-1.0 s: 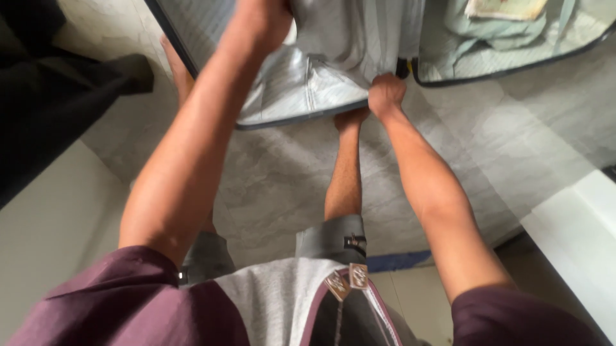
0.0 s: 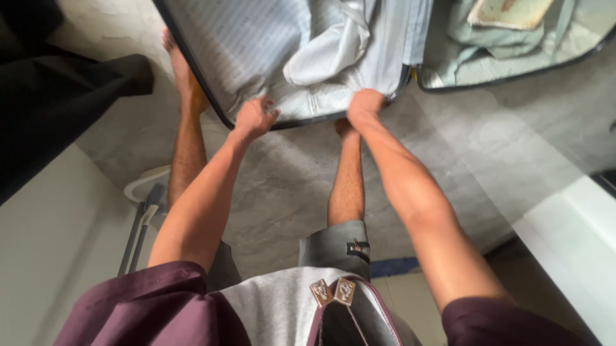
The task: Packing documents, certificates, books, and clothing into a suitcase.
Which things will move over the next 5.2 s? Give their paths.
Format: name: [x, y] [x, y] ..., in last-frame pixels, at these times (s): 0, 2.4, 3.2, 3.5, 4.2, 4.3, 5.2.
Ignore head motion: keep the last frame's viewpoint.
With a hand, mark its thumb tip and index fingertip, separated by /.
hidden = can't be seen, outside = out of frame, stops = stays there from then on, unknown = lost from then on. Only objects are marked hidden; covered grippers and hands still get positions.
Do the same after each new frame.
open grey-lined suitcase: [395, 43] outside [455, 12] outside [516, 26] stops
stack of worn cream and purple books: [510, 12] [510, 12] [510, 12] [510, 12] [510, 12] [510, 12] [532, 17]
left hand: [278, 109]/[271, 101] [179, 54]/[178, 55] [399, 119]/[420, 93] [389, 113]/[398, 96] [496, 52]/[476, 20] [501, 21]/outside [494, 24]/[471, 6]
right hand: [357, 105]/[358, 105] outside [460, 108]/[466, 105] [453, 124]/[467, 103] [497, 86]/[500, 72] [518, 64]/[524, 47] outside

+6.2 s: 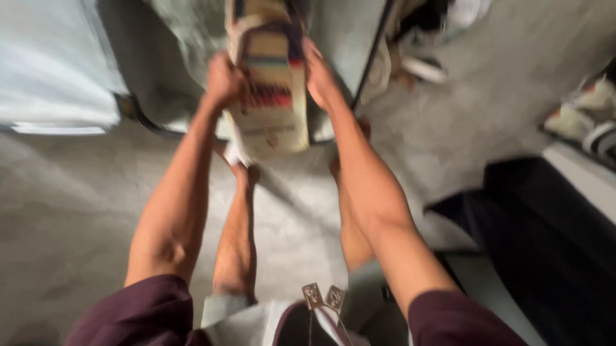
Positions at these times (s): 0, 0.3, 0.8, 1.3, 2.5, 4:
stack of worn cream and purple books: [268, 86] [248, 81] [278, 51] [245, 29] [284, 61] [281, 44]
left hand: [242, 70]/[241, 60] [226, 80]/[224, 69] [260, 4]/[258, 6] [205, 3]/outside [279, 36]/[280, 40] outside
right hand: [301, 46]/[311, 40] [316, 53]/[315, 66] [288, 120]/[290, 115] [281, 227]/[280, 226] [300, 48]/[327, 39] [301, 64]/[315, 63]

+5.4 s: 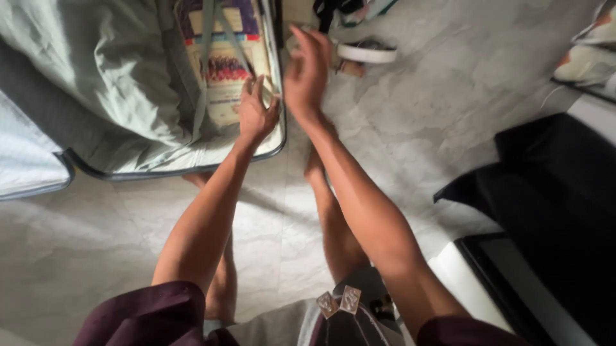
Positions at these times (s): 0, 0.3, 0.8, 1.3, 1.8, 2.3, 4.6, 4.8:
stack of worn cream and purple books: [226, 62] outside stops
white cloth with green trim: [371, 10] [371, 10] [345, 21] [325, 29] [346, 11] outside outside outside
small white sock: hidden hidden hidden hidden [341, 17] outside [113, 90] [113, 90]
left hand: [280, 103]/[261, 75] [289, 96]/[262, 76] [302, 98]/[288, 53] [331, 80]/[313, 36] [309, 106]/[291, 59] outside unknown
right hand: [293, 53]/[291, 28] [308, 70]/[295, 47] unknown

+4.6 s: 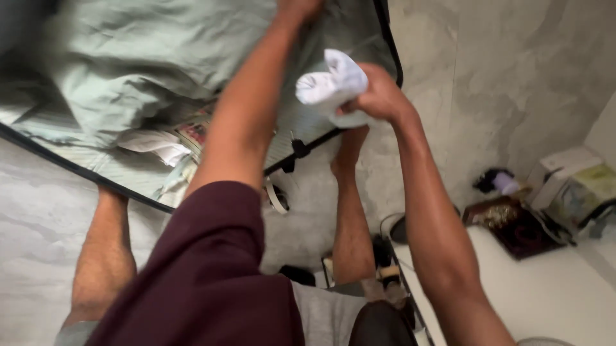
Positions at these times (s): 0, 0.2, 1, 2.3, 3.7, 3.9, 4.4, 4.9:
white cloth with green trim: [332, 86] [330, 81] outside [317, 2] [341, 44] [340, 36] [334, 41] [337, 22]
right hand: [340, 115]/[334, 81] [339, 108]/[332, 73] outside [332, 11]/[323, 0] [375, 23]/[356, 12] [370, 12]/[350, 9] outside/[328, 1] outside

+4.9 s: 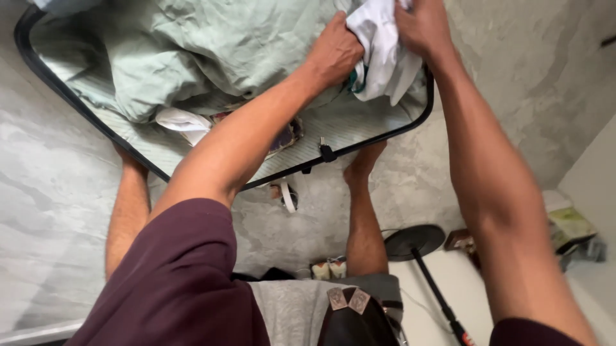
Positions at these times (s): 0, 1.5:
right hand: [393, 15]/[397, 9] [423, 12]/[411, 12]

